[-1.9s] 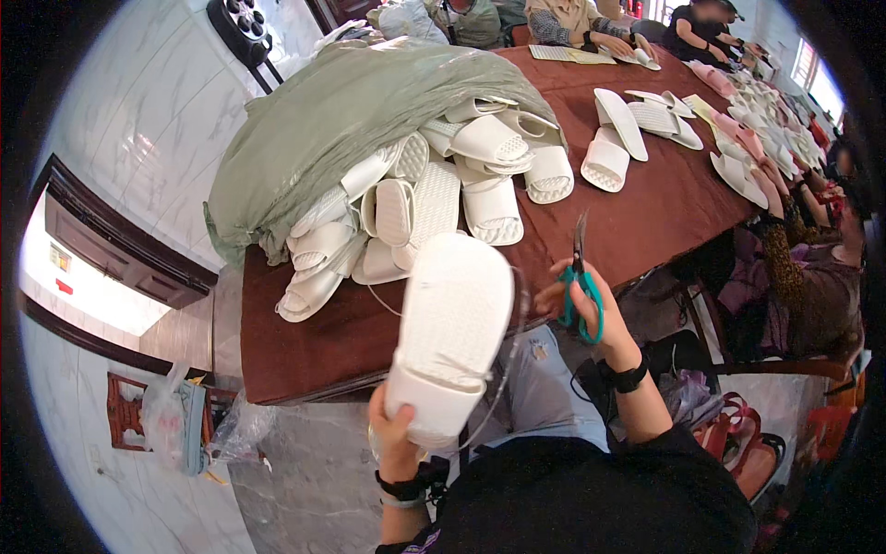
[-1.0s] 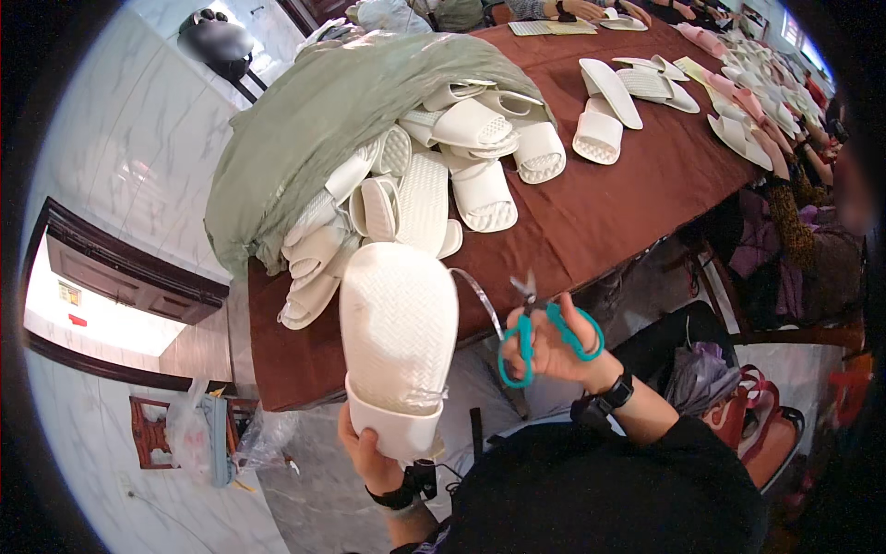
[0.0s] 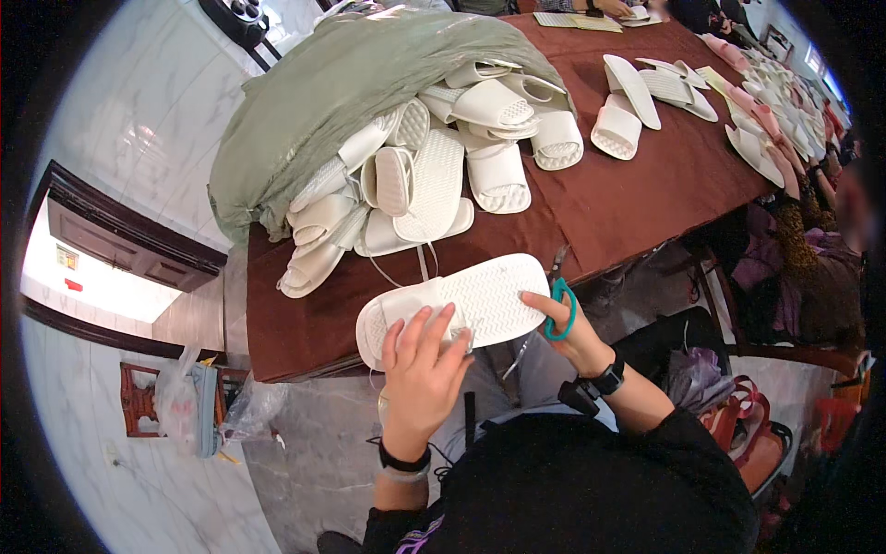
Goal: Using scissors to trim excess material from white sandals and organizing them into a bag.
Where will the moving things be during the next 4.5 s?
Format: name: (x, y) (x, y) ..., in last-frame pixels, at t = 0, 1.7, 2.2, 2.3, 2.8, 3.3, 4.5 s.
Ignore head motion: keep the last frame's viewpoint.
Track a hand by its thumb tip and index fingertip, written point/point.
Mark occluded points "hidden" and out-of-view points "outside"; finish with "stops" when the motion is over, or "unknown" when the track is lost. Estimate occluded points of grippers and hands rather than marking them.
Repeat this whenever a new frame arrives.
teal-handled scissors: (558, 294) (636, 209) (641, 222) (641, 221) (614, 238) (491, 386) (525, 352)
nested pair of white sandals: (451, 310) (699, 108) stops
nested pair of white sandals: (389, 180) (389, 180) (398, 149) (396, 146) (318, 246) (346, 289) (351, 320)
thin translucent plastic strip: (388, 274) (388, 274) (325, 357) (315, 372) (270, 440) (388, 346) (442, 321)
left hand: (466, 363)/(463, 340) (359, 279)/(340, 260) (394, 192)/(373, 168) (383, 196)/(369, 175) (364, 282)/(346, 265) (368, 330)/(341, 311) (349, 367)/(333, 343)
right hand: (527, 297)/(518, 279) (620, 206)/(625, 193) (630, 214)/(633, 205) (630, 214)/(634, 204) (616, 233)/(592, 222) (517, 407)/(463, 393) (556, 338)/(500, 378)

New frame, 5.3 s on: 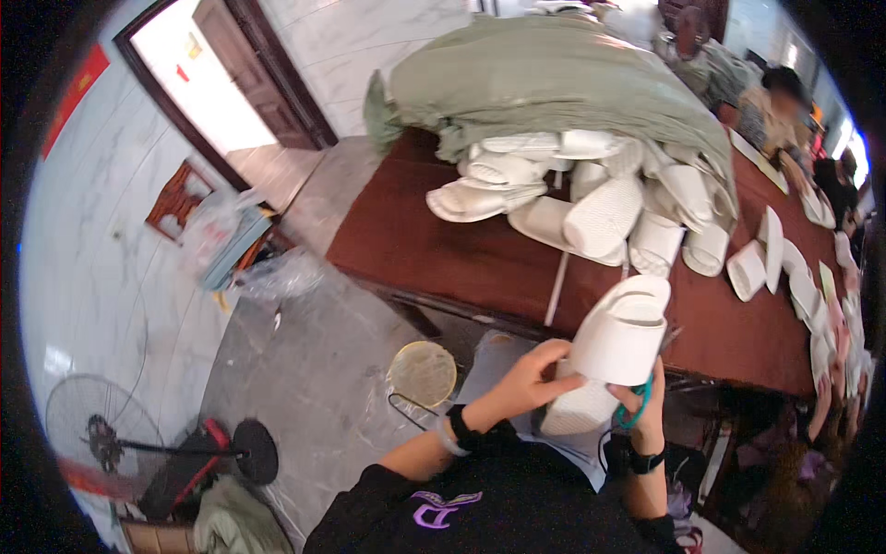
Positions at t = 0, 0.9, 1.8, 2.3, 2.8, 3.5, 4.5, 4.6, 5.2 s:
teal-handled scissors: (640, 391) (666, 380) (745, 405) (740, 400) (817, 309) (673, 311) (605, 383) (595, 385) (569, 394)
nested pair of white sandals: (609, 353) (650, 334) (760, 370) (746, 363) (826, 266) (809, 324) stops
nested pair of white sandals: (482, 201) (482, 201) (482, 201) (482, 201) (482, 201) (482, 201) (456, 289) (461, 289) (547, 331)
thin translucent plastic strip: hidden (567, 390) (396, 345) (392, 383) (403, 393) hidden hidden hidden hidden
thin translucent plastic strip: hidden hidden hidden hidden hidden hidden (486, 252) (490, 251) (571, 317)
left hand: (576, 384)/(576, 350) (569, 408)/(569, 344) (374, 370)/(377, 375) (393, 367)/(380, 358) (393, 393)/(385, 387) (434, 225)/(429, 216) (393, 309)/(394, 289) (396, 313)/(396, 292) (496, 356)/(492, 326)
right hand: (608, 387)/(635, 343) (663, 353)/(664, 333) (763, 388)/(756, 371) (755, 381)/(747, 366) (823, 296)/(816, 282) (655, 310)/(666, 288) (619, 392)/(585, 364) (607, 398)/(570, 369) (566, 417)/(544, 388)

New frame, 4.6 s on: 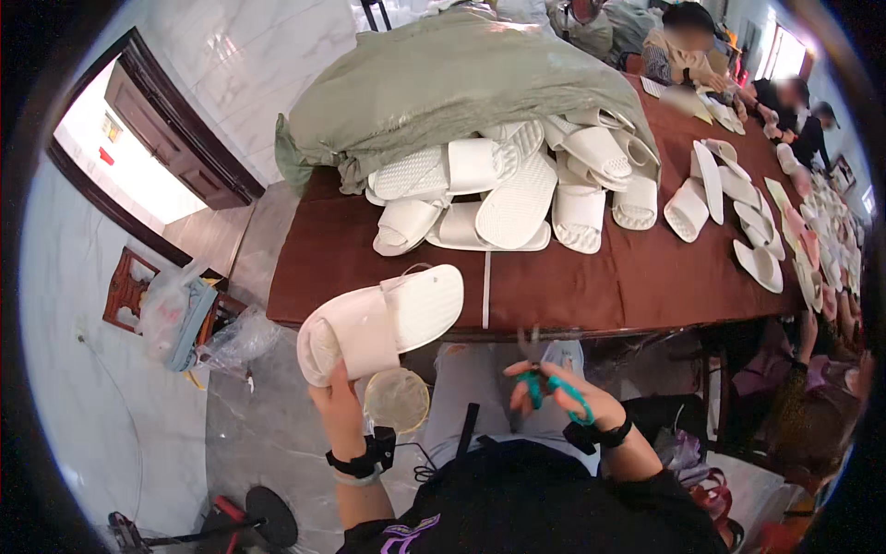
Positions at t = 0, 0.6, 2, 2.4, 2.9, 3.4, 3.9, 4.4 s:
teal-handled scissors: (543, 381) (515, 398) (668, 324) (566, 350) (665, 318) (566, 331) (550, 326) (584, 370)
nested pair of white sandals: (381, 323) (466, 346) (462, 326) (486, 355) (331, 337) (486, 401) (541, 397) (506, 326)
thin translucent plastic strip: (407, 274) (500, 319) (468, 294) (529, 298) (595, 303) (479, 319) (503, 283) (433, 269)
left hand: (333, 358)/(329, 337) (434, 378)/(423, 350) (399, 368)/(385, 341) (442, 385)/(431, 351) (273, 374)/(275, 359) (400, 367)/(425, 350) (472, 355)/(500, 347) (457, 351)/(468, 330)
right hand: (556, 392)/(515, 370) (517, 422)/(490, 398) (662, 309)/(672, 300) (535, 344)/(551, 330) (637, 308)/(659, 302) (527, 347)/(549, 318) (558, 353)/(544, 341) (578, 376)/(565, 345)

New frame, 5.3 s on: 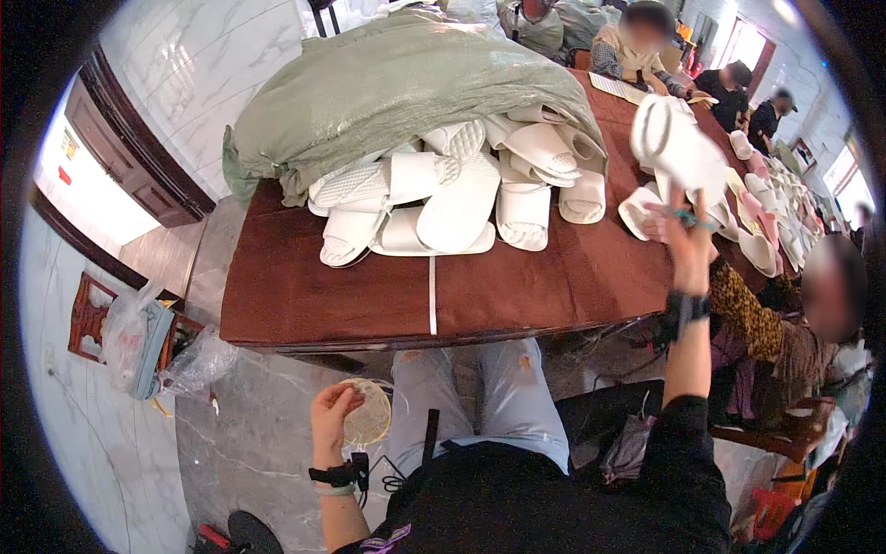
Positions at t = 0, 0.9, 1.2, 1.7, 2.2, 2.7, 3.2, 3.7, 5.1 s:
teal-handled scissors: (685, 217) (603, 291) (601, 329) (560, 353) (515, 369) (505, 370) (517, 363) (542, 371) (625, 293)
nested pair of white sandals: (678, 150) (672, 169) (672, 169) (672, 169) (672, 169) (672, 169) (672, 169) (672, 169) hidden
nested pair of white sandals: (388, 180) (388, 180) (391, 182) (412, 283) (382, 330) (394, 346) (428, 336) (501, 325) (688, 179)
thin translucent plastic strip: hidden hidden hidden (498, 261) (437, 289) (448, 315) (487, 293) (429, 356) hidden
left hand: (349, 391)/(350, 385) (336, 258)/(326, 242) (384, 199)/(388, 180) (399, 313)/(379, 288) (368, 358)/(371, 329) (382, 374)/(382, 340) (419, 371)/(411, 344) (408, 352)/(408, 348) (299, 342)/(294, 334)
right hand: (695, 187)/(677, 183) (615, 267)/(582, 267) (608, 314)/(578, 312) (565, 362)/(534, 329) (544, 357)/(464, 392) (536, 347)/(465, 409) (483, 405)/(489, 336) (511, 357)/(520, 324) (625, 281)/(620, 274)

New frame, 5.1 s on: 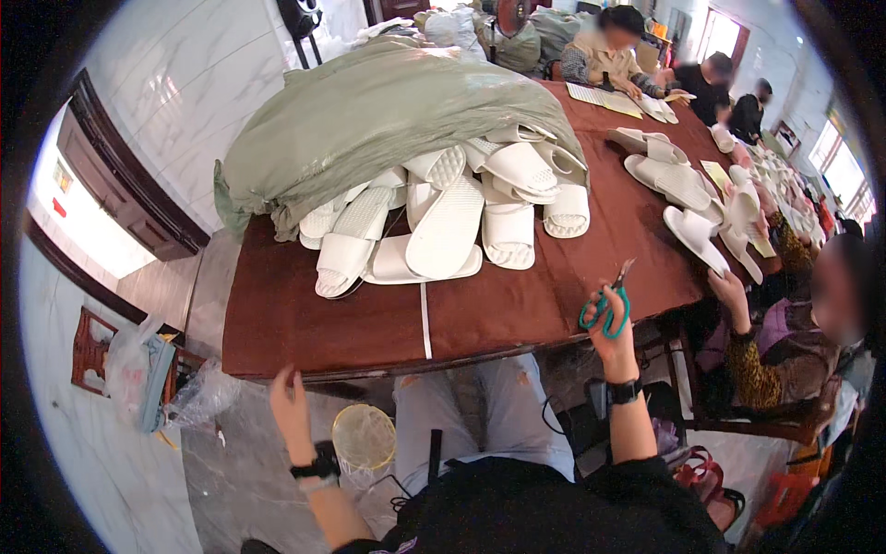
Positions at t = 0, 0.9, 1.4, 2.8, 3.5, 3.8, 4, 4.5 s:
teal-handled scissors: (611, 301) (550, 372) (523, 380) (548, 367) (583, 349) (530, 423) (533, 415) (541, 391)
nested pair of white sandals: (353, 241) (348, 268) (338, 273) (474, 389) (477, 374) (518, 376) (527, 396) (368, 381)
thin translucent plastic strip: hidden hidden hidden (464, 307) (491, 301) (528, 295) (537, 326) (427, 345)
left hand: (295, 377)/(289, 369) (341, 279)/(333, 271) (322, 265)/(338, 262) (442, 453)/(426, 406) (464, 436)/(437, 392) (467, 430)/(465, 396) (467, 434)/(476, 404) (334, 403)/(347, 371)
right hand: (609, 289)/(604, 282) (539, 371)/(531, 353) (511, 392)/(499, 367) (524, 360)/(520, 326) (581, 354)/(554, 325) (508, 426)/(515, 358) (499, 420)/(505, 361) (566, 398)/(504, 398)

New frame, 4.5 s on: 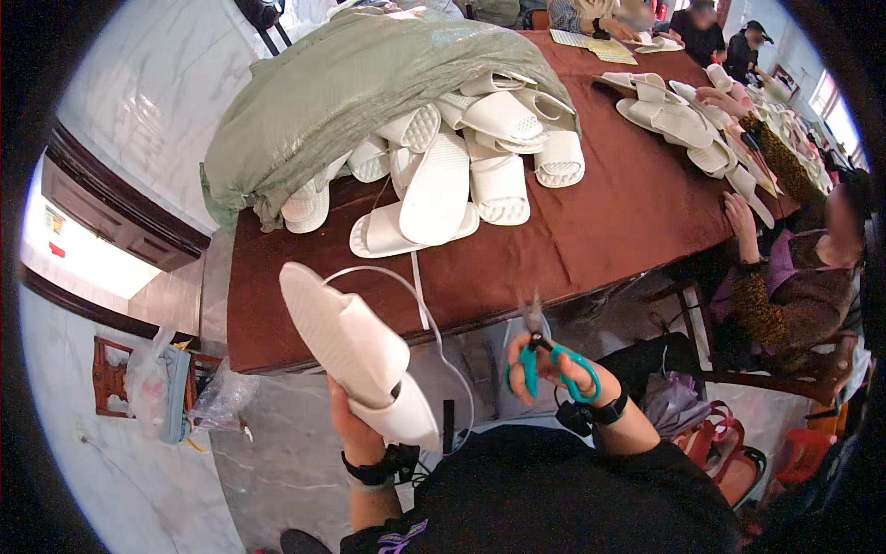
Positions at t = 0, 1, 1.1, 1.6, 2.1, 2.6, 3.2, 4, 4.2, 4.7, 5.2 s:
teal-handled scissors: (545, 353) (510, 317) (522, 304) (609, 249) (523, 296) (522, 336) (655, 235) (633, 257) (634, 258) (625, 258) (626, 260)
nested pair of white sandals: (360, 357) (373, 380) (392, 383) (340, 383) (287, 416) (418, 334) (621, 176) (689, 157) stops
thin translucent plastic strip: (426, 313) (394, 299) (427, 305) (479, 277) (462, 279) (437, 305) (410, 333) (357, 422) (358, 417) hidden hidden
left hand: (337, 382)/(349, 348) (345, 399)/(359, 361) (361, 401)/(371, 361) (319, 404)/(330, 378) (285, 437)/(300, 416) (393, 352)/(411, 334) (435, 377)/(429, 352) (343, 416)/(342, 414) (343, 415)/(336, 411) (357, 349)/(359, 331) (401, 215)/(392, 221)
right hand: (571, 361)/(508, 362) (504, 329)/(483, 309) (493, 331)/(491, 286) (595, 236)/(602, 227) (499, 314)/(505, 289) (492, 365)/(502, 326) (639, 224)/(637, 202) (635, 233)/(626, 233) (634, 234)/(626, 233) (628, 237)/(619, 238) (629, 241)/(617, 242)

